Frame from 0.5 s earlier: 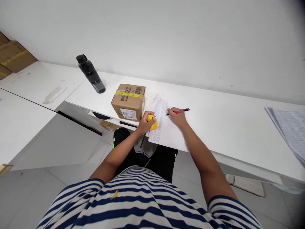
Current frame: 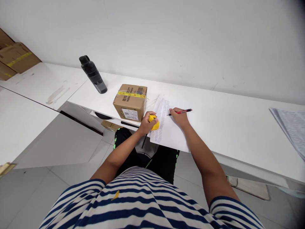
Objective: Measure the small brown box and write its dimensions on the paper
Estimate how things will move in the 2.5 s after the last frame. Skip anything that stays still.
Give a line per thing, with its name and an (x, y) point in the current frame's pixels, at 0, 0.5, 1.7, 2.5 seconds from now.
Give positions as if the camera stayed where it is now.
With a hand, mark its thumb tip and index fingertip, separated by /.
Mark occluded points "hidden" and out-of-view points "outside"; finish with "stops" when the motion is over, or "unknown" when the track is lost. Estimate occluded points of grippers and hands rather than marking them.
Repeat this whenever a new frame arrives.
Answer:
yellow tape measure: (154, 123) (154, 123) (154, 123) (146, 133)
red and black pen: (181, 112) (181, 112) (181, 112) (155, 120)
left hand: (158, 119)/(155, 115) (158, 119)/(155, 115) (158, 120)/(154, 115) (135, 134)/(141, 119)
right hand: (170, 110)/(172, 115) (171, 109)/(173, 115) (173, 110)/(174, 115) (144, 145)/(148, 126)

